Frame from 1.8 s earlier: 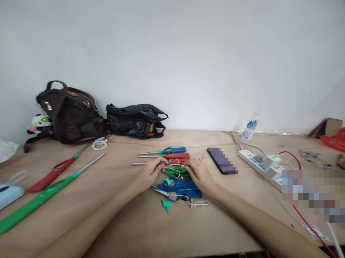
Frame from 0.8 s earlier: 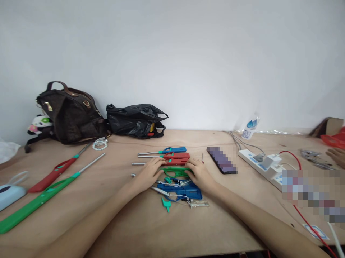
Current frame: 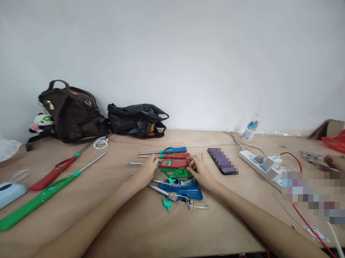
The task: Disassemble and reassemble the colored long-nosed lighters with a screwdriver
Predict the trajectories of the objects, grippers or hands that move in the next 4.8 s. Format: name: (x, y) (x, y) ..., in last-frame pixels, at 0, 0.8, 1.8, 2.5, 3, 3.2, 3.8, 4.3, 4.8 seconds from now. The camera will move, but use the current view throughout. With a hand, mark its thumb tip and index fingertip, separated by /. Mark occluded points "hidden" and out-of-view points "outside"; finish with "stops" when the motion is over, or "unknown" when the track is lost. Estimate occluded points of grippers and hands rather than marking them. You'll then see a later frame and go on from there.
red long-nosed lighter: (172, 163) (176, 163) (175, 163) (174, 166) (173, 167) (173, 168) (175, 172) stops
red lighter casing half: hidden hidden hidden hidden hidden hidden (188, 157) (177, 163) (177, 163)
left hand: (155, 166)/(162, 164) (162, 163)/(161, 165) (161, 164)/(166, 161) (163, 169)/(163, 169) (162, 171)/(164, 162) (162, 172)/(165, 161) (163, 174)/(166, 162) (166, 170)/(170, 170) (168, 175)/(172, 178)
right hand: (189, 167)/(185, 162) (192, 157)/(196, 166) (189, 164)/(187, 163) (187, 167)/(186, 162) (186, 169)/(185, 162) (186, 168)/(186, 163) (195, 155)/(193, 155) (184, 172)/(182, 170) (185, 172)/(184, 172)

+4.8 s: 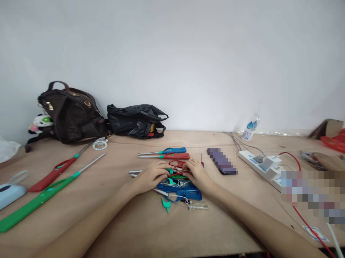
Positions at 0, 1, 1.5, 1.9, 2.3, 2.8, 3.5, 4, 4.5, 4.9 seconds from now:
left hand: (168, 175)/(172, 179) (169, 177)/(176, 174) (170, 179)/(172, 176) (167, 173)/(169, 177) (170, 178)/(176, 172) (165, 168)/(170, 165) (169, 172)/(172, 174) (164, 171)/(166, 169) (165, 172)/(166, 172) (161, 164)/(164, 165)
right hand: (184, 173)/(184, 172) (184, 173)/(183, 172) (184, 174)/(182, 173) (185, 172)/(183, 172) (185, 172)/(183, 172) (185, 172)/(183, 172) (184, 172)/(182, 171) (185, 171)/(182, 170) (188, 165)/(185, 164) (188, 165)/(184, 164)

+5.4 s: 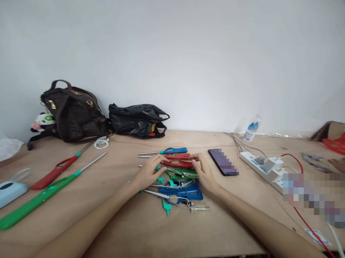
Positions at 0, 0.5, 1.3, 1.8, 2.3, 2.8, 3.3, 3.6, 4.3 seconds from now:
red long-nosed lighter: (176, 156) (175, 157) (173, 159) (177, 161) (177, 166) (181, 167) (185, 159) (184, 157) (178, 165)
left hand: (166, 167)/(169, 163) (163, 165)/(164, 163) (156, 164)/(162, 165) (163, 165)/(170, 162) (162, 165)/(162, 168) (161, 164)/(162, 169) (155, 152)/(162, 146) (152, 151)/(167, 150) (159, 154)/(168, 153)
right hand: (193, 160)/(190, 160) (188, 164)/(186, 167) (188, 164)/(186, 166) (192, 162)/(186, 153) (187, 168)/(188, 169) (190, 166)/(199, 175) (191, 161)/(197, 170) (193, 161)/(190, 161) (189, 166)/(182, 161)

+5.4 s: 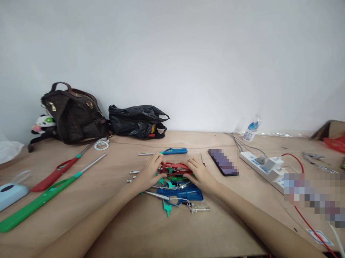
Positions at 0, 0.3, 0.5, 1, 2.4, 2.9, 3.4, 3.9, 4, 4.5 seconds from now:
teal lighter trigger: hidden hidden hidden hidden hidden (169, 173) (165, 166) (161, 159) (161, 157) hidden
left hand: (167, 173)/(165, 168) (167, 177)/(170, 163) (169, 175)/(171, 160) (166, 170)/(168, 165) (167, 173)/(173, 173) (165, 173)/(170, 173) (162, 167)/(167, 170) (165, 162)/(163, 159) (165, 161)/(162, 160) (162, 159)/(161, 155)
right hand: (184, 174)/(179, 164) (187, 168)/(182, 168) (192, 159)/(189, 162) (192, 160)/(191, 152) (186, 168)/(183, 169) stops

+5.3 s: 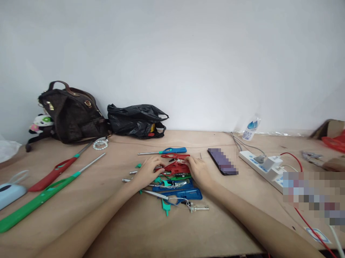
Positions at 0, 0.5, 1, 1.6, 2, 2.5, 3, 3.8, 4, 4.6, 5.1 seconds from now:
blue long-nosed lighter: (173, 150) (173, 150) (173, 150) (173, 150) (169, 152) (172, 152) (174, 151) (177, 153) (178, 153) (182, 151) (176, 152)
right hand: (187, 163)/(184, 163) (181, 172)/(184, 169) (193, 154)/(191, 159) (182, 149)/(178, 147) (181, 155)/(178, 151) (186, 155)/(180, 153) (184, 151)/(181, 149) (185, 155)/(187, 159) (185, 155)/(190, 159) (189, 151)/(191, 159) (183, 155)/(180, 152)

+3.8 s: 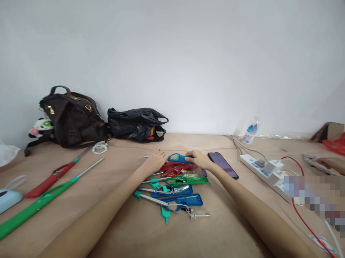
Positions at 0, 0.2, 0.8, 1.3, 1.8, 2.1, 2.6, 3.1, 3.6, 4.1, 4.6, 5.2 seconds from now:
left hand: (168, 160)/(169, 158) (168, 160)/(169, 159) (155, 152)/(156, 152) (170, 157)/(172, 157) (169, 161)/(169, 162) (169, 163)/(170, 163) (169, 166)/(168, 160) (170, 167)/(174, 154) (170, 166)/(175, 158) (169, 165)/(177, 161) (168, 164)/(171, 163) (169, 162)/(172, 160)
right hand: (185, 159)/(188, 163) (185, 159)/(190, 164) (189, 155)/(191, 163) (183, 159)/(181, 156) (183, 160)/(179, 158) (183, 161)/(179, 158) (183, 161)/(178, 157) (190, 153)/(188, 151) (183, 163)/(180, 160) (182, 161)/(180, 161) (182, 160)/(181, 161) (183, 155)/(181, 158)

